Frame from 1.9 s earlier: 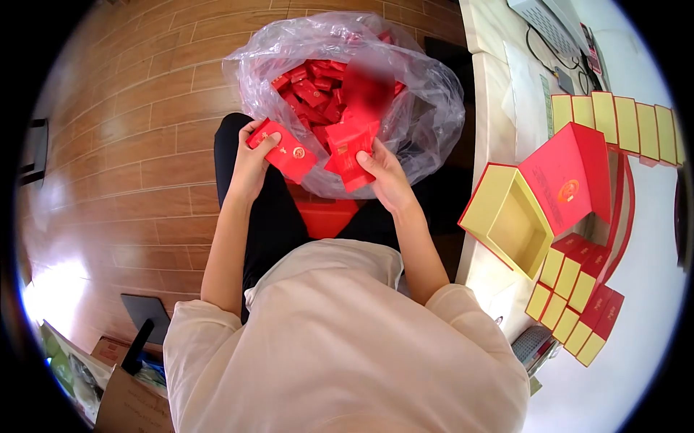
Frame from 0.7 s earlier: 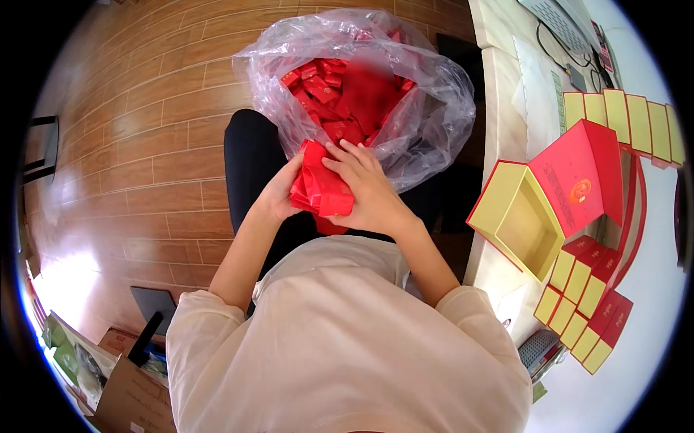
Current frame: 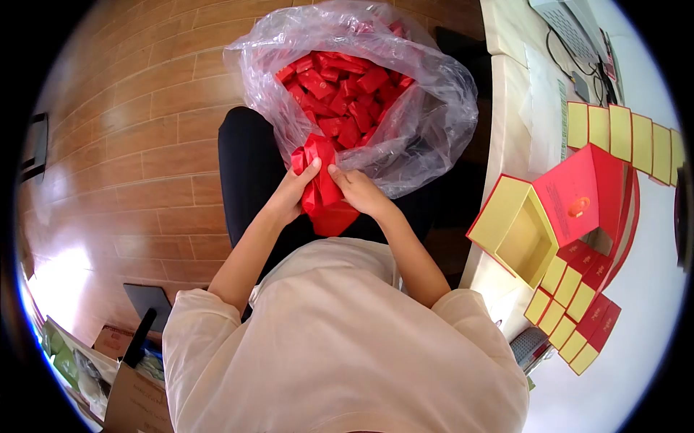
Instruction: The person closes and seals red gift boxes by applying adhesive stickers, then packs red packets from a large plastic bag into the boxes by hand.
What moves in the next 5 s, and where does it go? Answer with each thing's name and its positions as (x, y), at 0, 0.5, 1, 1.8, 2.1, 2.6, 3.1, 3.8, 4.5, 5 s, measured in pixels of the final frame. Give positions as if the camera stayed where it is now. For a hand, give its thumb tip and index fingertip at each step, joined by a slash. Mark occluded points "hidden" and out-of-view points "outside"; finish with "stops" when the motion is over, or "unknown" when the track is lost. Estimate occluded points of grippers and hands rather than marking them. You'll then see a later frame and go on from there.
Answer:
bunch of red packets: (318, 173) (295, 149) (294, 141) (563, 260) (566, 249) (532, 249) (536, 245) (526, 233) stops
open red and gold gift box: (526, 229) (526, 229) (526, 229) (526, 229) (526, 229) (526, 229) (526, 229) (531, 240) (540, 227) (540, 227)
left hand: (317, 157)/(323, 155) (300, 134)/(297, 135) (298, 124)/(302, 127) (571, 268)/(585, 205) (572, 251)/(578, 207) (553, 231)/(547, 209) (554, 229)/(553, 216) (508, 267)/(515, 221) (324, 150)/(329, 145) (304, 127)/(302, 126)
right hand: (328, 169)/(331, 184) (356, 133)/(371, 121) (368, 104)/(365, 101) (586, 252)/(592, 221) (589, 244)/(589, 214) (559, 227)/(546, 219) (558, 225)/(551, 222) (537, 224)/(535, 221) (357, 116)/(369, 102) (362, 115)/(366, 109)

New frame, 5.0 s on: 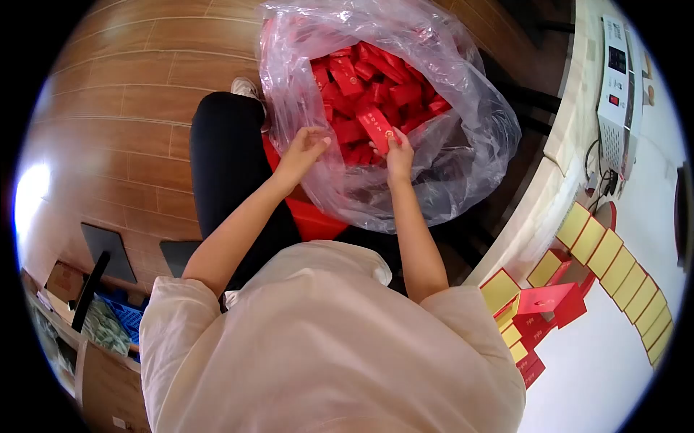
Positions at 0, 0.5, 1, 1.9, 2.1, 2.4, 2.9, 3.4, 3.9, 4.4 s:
bunch of red packets: (376, 129) (306, 135) (309, 137) (309, 137) (315, 139) (314, 136) (310, 131) (296, 122) (332, 151) (414, 253)
left hand: (327, 139)/(322, 131) (321, 135)/(303, 119) (326, 136)/(311, 126) (323, 130)/(301, 114) (328, 128)/(307, 119) (326, 123)/(312, 121) (322, 124)/(308, 116) (311, 113)/(280, 108) (337, 136)/(335, 125) (427, 279)/(426, 194)
right hand: (387, 136)/(392, 128) (366, 150)/(377, 134) (388, 150)/(400, 140) (345, 148)/(346, 133) (346, 138)/(343, 124) (364, 136)/(369, 130) (347, 152)/(339, 132) (317, 113)/(333, 101) (359, 166)/(351, 137) (438, 270)/(458, 234)

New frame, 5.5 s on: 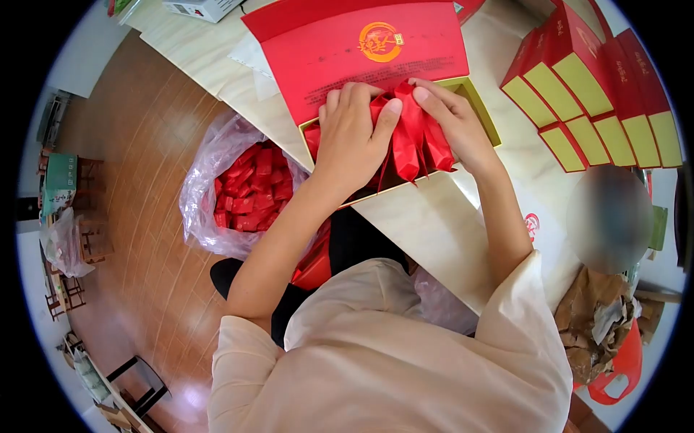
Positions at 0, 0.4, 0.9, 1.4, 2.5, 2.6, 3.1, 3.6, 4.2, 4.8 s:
bunch of red packets: (412, 135) (387, 145) (377, 141) (355, 138) hidden hidden hidden (359, 135) stops
bunch of red packets: hidden hidden hidden hidden hidden hidden (237, 212) (232, 232) (241, 247) (244, 250)
open red and gold gift box: (399, 135) (399, 135) (388, 133) (363, 130) hidden hidden (375, 126) stops
left hand: (399, 107)/(378, 97) (385, 107)/(370, 81) (333, 177)/(288, 138) (312, 205)/(277, 158) (197, 229)/(201, 224) (197, 228)/(201, 223) (208, 226)/(212, 221) (223, 243)/(227, 238) (216, 254)/(210, 241) (227, 259)/(207, 256)
right hand: (417, 91)/(405, 87) (390, 116)/(399, 94) (380, 104)/(399, 106) (342, 119)/(372, 93) (248, 177)/(231, 169) (242, 181)/(230, 173) (227, 210)/(233, 205) (225, 229)/(233, 220) (237, 232)/(239, 234) (252, 223)/(252, 223)

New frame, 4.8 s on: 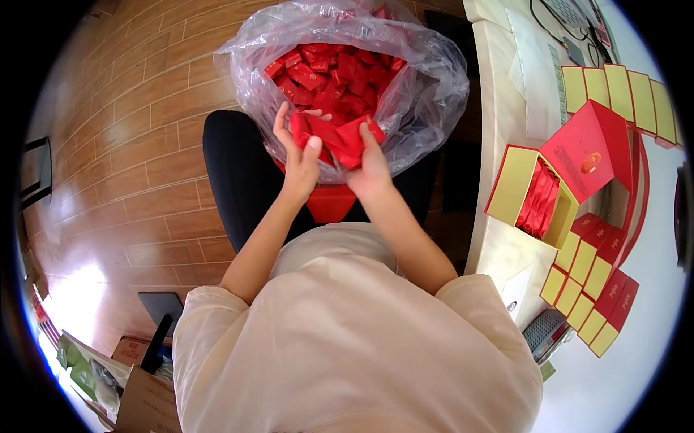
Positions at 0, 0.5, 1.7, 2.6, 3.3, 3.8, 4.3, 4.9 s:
bunch of red packets: (334, 139) (304, 146) (287, 121) (614, 268) (576, 240) (572, 235) (552, 211) hidden
left hand: (321, 135)/(285, 102) (309, 131)/(284, 111) (282, 103)/(293, 107) (588, 267)/(616, 206) (577, 216)/(571, 194) (568, 209)/(582, 192) (540, 225)/(545, 160) (283, 63)/(287, 56)
right hand: (365, 123)/(354, 119) (345, 138)/(356, 109) (322, 102)/(329, 92) (603, 247)/(618, 217) (581, 213)/(573, 198) (570, 207)/(581, 196) (559, 196)/(559, 190) (355, 84)/(365, 67)

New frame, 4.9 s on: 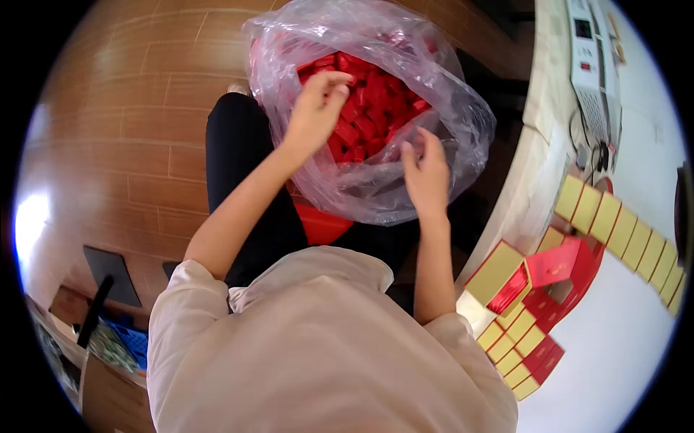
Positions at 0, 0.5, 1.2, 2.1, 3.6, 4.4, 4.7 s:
bunch of red packets: hidden hidden (382, 112) (337, 176) (321, 131) (308, 131) (305, 126)
left hand: (344, 88)/(349, 79) (311, 63)/(316, 60) (327, 89)/(324, 81) (339, 154)/(333, 140) (333, 126)/(301, 110) (321, 117)/(301, 116) (315, 105)/(299, 114)
right hand: (407, 146)/(421, 129) (351, 98)/(381, 75) (388, 116)/(392, 105) (360, 178)/(357, 169) (332, 142)/(330, 144) (316, 105)/(317, 88) (314, 96)/(309, 83)

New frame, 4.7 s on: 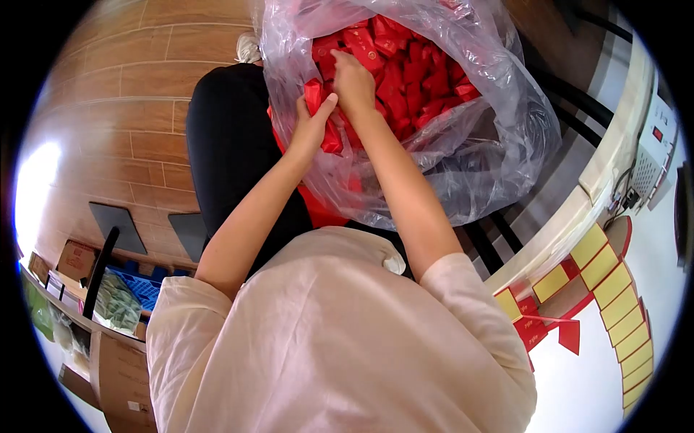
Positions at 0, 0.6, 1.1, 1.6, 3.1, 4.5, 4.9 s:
bunch of red packets: (322, 114) (317, 103) (323, 102) (348, 122) (503, 336) (503, 318) (506, 316)
open red and gold gift box: (512, 310) (512, 310) (512, 310) (512, 310) (512, 310) (502, 340) (504, 308)
left hand: (336, 93)/(316, 93) (324, 94)/(301, 87) (329, 93)/(310, 86) (353, 120)/(340, 91) (518, 337)/(528, 325) (514, 340)/(535, 326) (504, 345)/(528, 328)
right hand: (338, 70)/(334, 52) (358, 73)/(346, 75) (365, 51)/(381, 55) (421, 128)/(414, 125) (521, 345)/(524, 330) (518, 322)/(521, 312) (523, 324)/(527, 319)

